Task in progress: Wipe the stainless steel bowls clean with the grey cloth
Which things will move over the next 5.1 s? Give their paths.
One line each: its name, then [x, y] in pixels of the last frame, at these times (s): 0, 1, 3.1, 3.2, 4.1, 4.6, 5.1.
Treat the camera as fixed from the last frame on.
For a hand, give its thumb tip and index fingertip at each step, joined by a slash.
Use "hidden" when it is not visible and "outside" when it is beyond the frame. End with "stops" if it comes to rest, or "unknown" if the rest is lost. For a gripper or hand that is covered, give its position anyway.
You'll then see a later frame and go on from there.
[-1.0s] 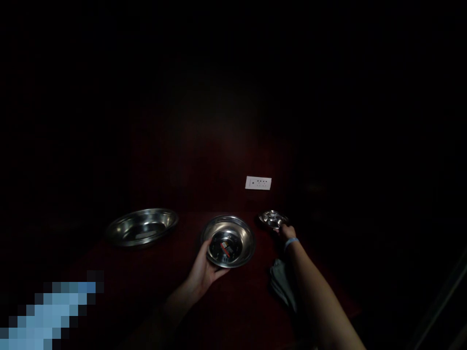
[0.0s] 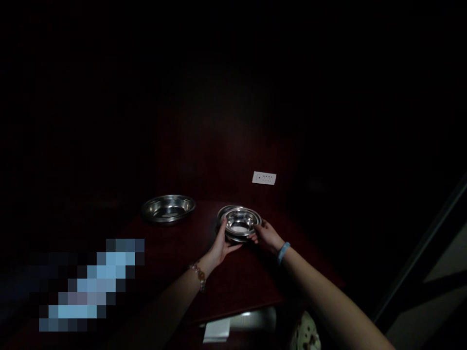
medium stainless steel bowl: [238, 223] [241, 218] [169, 207] [169, 208] [228, 215] [240, 264] [237, 259]
small stainless steel bowl: [242, 223] hidden [280, 212] stops
left hand: [225, 219]/[232, 223] [236, 222]/[238, 222] [177, 220]/[174, 221] [178, 220]/[173, 223] [224, 236]/[228, 234] [238, 292]/[236, 298] [238, 286]/[239, 286]

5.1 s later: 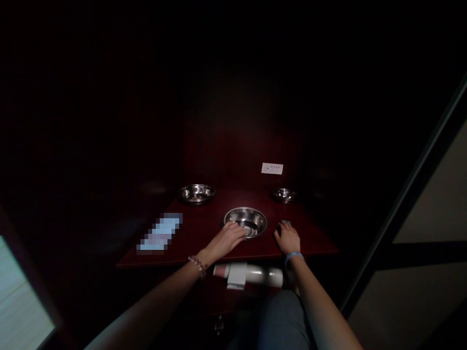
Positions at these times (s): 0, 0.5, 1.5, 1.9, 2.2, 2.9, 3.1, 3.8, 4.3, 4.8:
medium stainless steel bowl: [245, 223] [246, 221] [250, 214] [246, 214] [249, 214] [249, 213] stops
grey cloth: [282, 227] [282, 227] [285, 226] [252, 197] [255, 211] [254, 214] [252, 216] [240, 225] [240, 225] [256, 214]
left hand: [245, 239]/[247, 241] [234, 221]/[222, 215] [236, 213]/[236, 201] [236, 211]/[237, 202] [236, 213]/[237, 203] [234, 209]/[236, 203] [236, 205]/[238, 201] [237, 211]/[239, 208] stops
right hand: [277, 231]/[278, 224] [277, 231]/[278, 224] [286, 225]/[285, 219] [251, 207]/[248, 197] [254, 219]/[251, 209] [248, 229]/[249, 215] [245, 229]/[248, 216] [237, 238]/[240, 220] [240, 236]/[235, 220] [254, 226]/[252, 213]

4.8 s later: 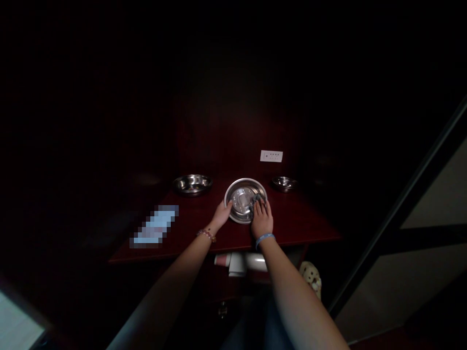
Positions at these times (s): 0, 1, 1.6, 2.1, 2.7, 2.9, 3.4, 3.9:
grey cloth: [256, 203] [250, 209] [240, 217] [246, 218] [241, 217] [241, 217] [241, 218] [245, 217]
right hand: [254, 216]/[251, 203] [244, 218]/[250, 206] [237, 225]/[239, 213] [245, 224]/[239, 213] [241, 224]/[237, 214] [242, 224]/[236, 213] [240, 225]/[236, 211] [243, 223]/[240, 213]

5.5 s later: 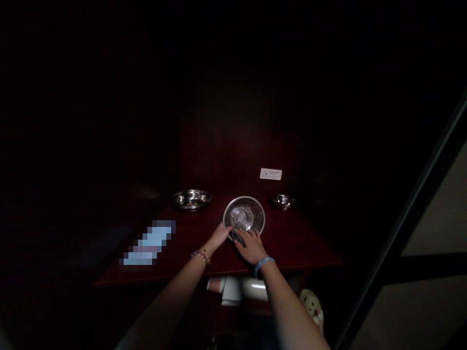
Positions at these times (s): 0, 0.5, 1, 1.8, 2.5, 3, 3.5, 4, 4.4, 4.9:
grey cloth: [238, 236] [247, 234] stops
right hand: [236, 241]/[235, 231] [243, 243]/[244, 229] stops

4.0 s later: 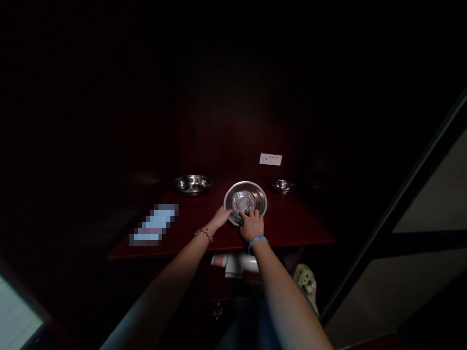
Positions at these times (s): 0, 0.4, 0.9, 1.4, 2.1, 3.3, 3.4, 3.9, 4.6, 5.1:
grey cloth: [244, 216] [244, 216] [244, 216] [242, 218] [250, 215] [254, 207] [253, 208] [247, 213] [246, 214] [237, 218]
right hand: [243, 225]/[242, 211] [243, 225]/[241, 213] [243, 225]/[242, 212] [245, 225]/[241, 216] [249, 222]/[246, 215] [252, 219]/[251, 208] [250, 221]/[250, 210] [241, 222]/[243, 212] [237, 219]/[241, 212] [233, 222]/[234, 211]

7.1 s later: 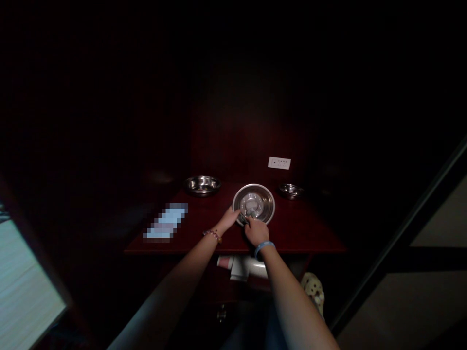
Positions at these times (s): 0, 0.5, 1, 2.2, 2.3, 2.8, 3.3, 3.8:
grey cloth: [250, 218] [259, 215] [269, 211] [264, 205] [263, 207] [254, 215] [253, 219] [248, 219]
left hand: [241, 210]/[243, 203] [241, 210]/[243, 203] [242, 210]/[243, 202] [241, 210]/[243, 201] [242, 209]/[243, 201] [246, 207]/[243, 200] [252, 218]/[250, 204] [244, 214]/[246, 211]
right hand: [248, 225]/[245, 219] [265, 214]/[260, 211] [275, 212]/[272, 206] [265, 218]/[258, 208] [263, 219]/[258, 209] [253, 225]/[252, 215] [251, 223]/[250, 215] [248, 225]/[246, 216]

